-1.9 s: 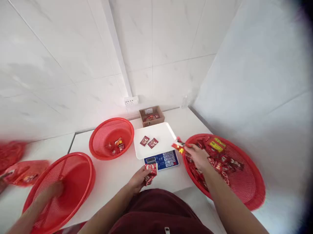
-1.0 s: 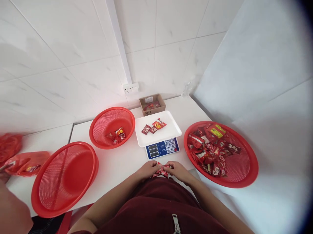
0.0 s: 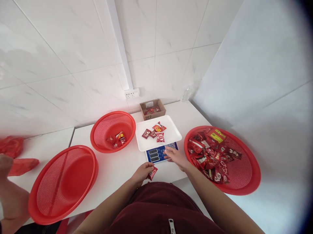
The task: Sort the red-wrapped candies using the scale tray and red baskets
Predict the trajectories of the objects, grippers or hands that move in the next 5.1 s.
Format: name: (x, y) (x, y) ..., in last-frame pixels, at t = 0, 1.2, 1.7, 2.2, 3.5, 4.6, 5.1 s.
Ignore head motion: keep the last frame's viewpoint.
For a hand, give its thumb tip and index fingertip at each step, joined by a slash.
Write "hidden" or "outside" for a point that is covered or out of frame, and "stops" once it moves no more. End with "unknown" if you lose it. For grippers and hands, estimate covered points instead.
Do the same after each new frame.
red plastic mesh basket: (113, 132) (113, 132) (113, 149) (76, 170) stops
red plastic mesh basket: (64, 184) (64, 184) (52, 182) (80, 138) (104, 131) stops
small dark red candy packet: (146, 134) (146, 134) (146, 134) (146, 134) (142, 129) (112, 140) (112, 140)
small dark red candy packet: (153, 134) (153, 134) (153, 134) (153, 134) (153, 134) (127, 129) (117, 128)
left hand: (156, 167)/(155, 166) (102, 147)/(84, 148) (96, 155)/(86, 147) (80, 164)/(88, 151) (138, 132)/(143, 129) (124, 128)/(123, 125) (150, 134)/(157, 126)
right hand: (164, 150)/(164, 148) (203, 160)/(203, 161) (199, 161)/(199, 160) (199, 160)/(198, 161) (198, 160)/(199, 161) (197, 163)/(198, 163) (197, 162)/(198, 163)

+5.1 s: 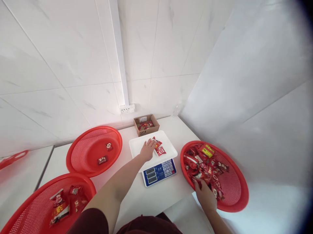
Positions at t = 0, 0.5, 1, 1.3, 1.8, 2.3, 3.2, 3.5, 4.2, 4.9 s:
red and yellow snack packet: (156, 142) (152, 142) (169, 180) (167, 178) (125, 164) (92, 152) stops
red candy packet with white lettering: (160, 151) (160, 151) (160, 151) (160, 151) (160, 151) (162, 150) (96, 158) stops
left hand: (148, 151)/(154, 142) (154, 146)/(155, 140) (182, 184)/(174, 171) (179, 183)/(172, 172) unknown
right hand: (197, 180)/(197, 179) (202, 178)/(199, 175) (178, 175)/(175, 177) (177, 174)/(178, 178) (196, 173)/(194, 170) (194, 175)/(192, 170) (214, 174)/(214, 166) (198, 187)/(200, 174) (210, 183)/(209, 174) (215, 168)/(216, 167)

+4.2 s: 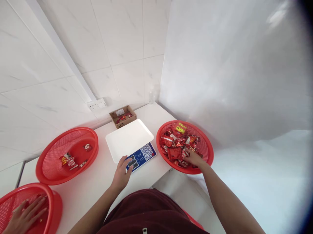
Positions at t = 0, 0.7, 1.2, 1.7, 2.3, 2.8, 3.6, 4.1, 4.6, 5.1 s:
small orange-red candy: hidden hidden (134, 146) (126, 134) stops
dark red candy packet with white logo: hidden (187, 145) (152, 157) (137, 144) (125, 139) stops
small red candy packet: hidden hidden hidden hidden hidden hidden hidden hidden (180, 144) (126, 148)
left hand: (130, 166)/(132, 160) (144, 165)/(144, 160) (135, 145)/(134, 145) (130, 162)/(130, 162) (123, 174)/(123, 173) (125, 174)/(125, 174) (127, 173)/(127, 172) (131, 170)/(131, 169) (131, 172)/(131, 172) (126, 176)/(127, 174)
right hand: (182, 157)/(183, 150) (181, 143)/(182, 142) (149, 148)/(152, 148) (136, 139)/(138, 139) (131, 134)/(136, 133) unknown

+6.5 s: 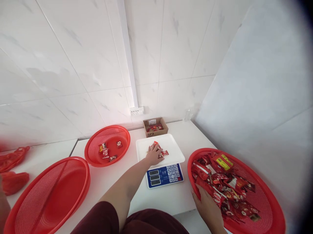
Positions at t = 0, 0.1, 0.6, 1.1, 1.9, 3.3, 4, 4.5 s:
red plastic mesh basket: (48, 197) (48, 197) (48, 197) (50, 202) hidden (111, 151) stops
red candy packet with green end: (150, 155) (150, 155) (150, 155) (150, 155) (150, 155) (151, 153) (120, 148) (120, 148)
small red candy packet: (154, 162) (154, 161) (153, 161) (153, 161) (153, 161) hidden (149, 152) (117, 152)
left hand: (165, 159)/(163, 150) (163, 159)/(163, 149) (131, 168)/(128, 158) (99, 163)/(82, 159) unknown

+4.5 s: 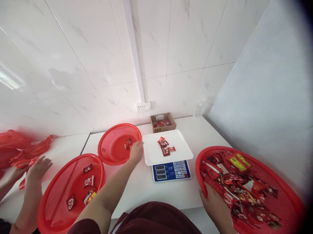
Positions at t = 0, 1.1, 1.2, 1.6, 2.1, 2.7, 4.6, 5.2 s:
small orange-red candy: (162, 139) (162, 139) (162, 139) (162, 139) (162, 139) (158, 145) (121, 154) (121, 154)
dark red candy packet with white logo: (164, 143) (164, 143) (164, 143) (160, 142) (140, 142) (115, 151) stops
small dark red candy packet: (166, 151) (125, 148) (126, 153) stops
small red and white candy: (172, 149) (169, 150) (158, 146) (129, 147) (129, 147) (129, 147) hidden hidden
white and red candy packet: hidden hidden hidden hidden hidden hidden (250, 189) (168, 142)
left hand: (142, 148)/(145, 144) (132, 149)/(129, 143) (135, 156)/(132, 150) (131, 162)/(133, 159) (130, 162)/(132, 159) (127, 163)/(131, 159) (139, 161)/(140, 154) (140, 170)/(143, 162)
right hand: (202, 189)/(203, 183) (166, 151)/(165, 150) (155, 146)/(155, 146) (162, 149)/(157, 143) (148, 141)/(147, 136) (155, 146)/(153, 144) (236, 185)/(239, 185) (168, 148)/(168, 148)

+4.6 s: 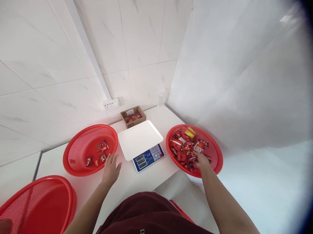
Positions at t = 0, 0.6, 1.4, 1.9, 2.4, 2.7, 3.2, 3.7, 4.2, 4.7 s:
white and red candy packet: (198, 149) (143, 135) (137, 133) stops
red candy packet with white lettering: hidden (148, 145) (144, 143) (140, 142) stops
orange and red candy packet: hidden (141, 143) (129, 163) (126, 167) (128, 169) (126, 171) (133, 180) stops
long red candy packet: hidden hidden hidden (175, 138) (170, 135) (144, 133) stops
small red candy packet with white print: hidden hidden hidden hidden hidden hidden hidden hidden (176, 151) (176, 139)
left hand: (119, 162)/(118, 155) (122, 170)/(123, 161) (132, 160)/(133, 160) (129, 165)/(128, 165) (130, 167)/(130, 167) (128, 169)/(129, 170) (137, 180)/(135, 178) stops
right hand: (191, 150)/(193, 149) (143, 139)/(143, 140) unknown

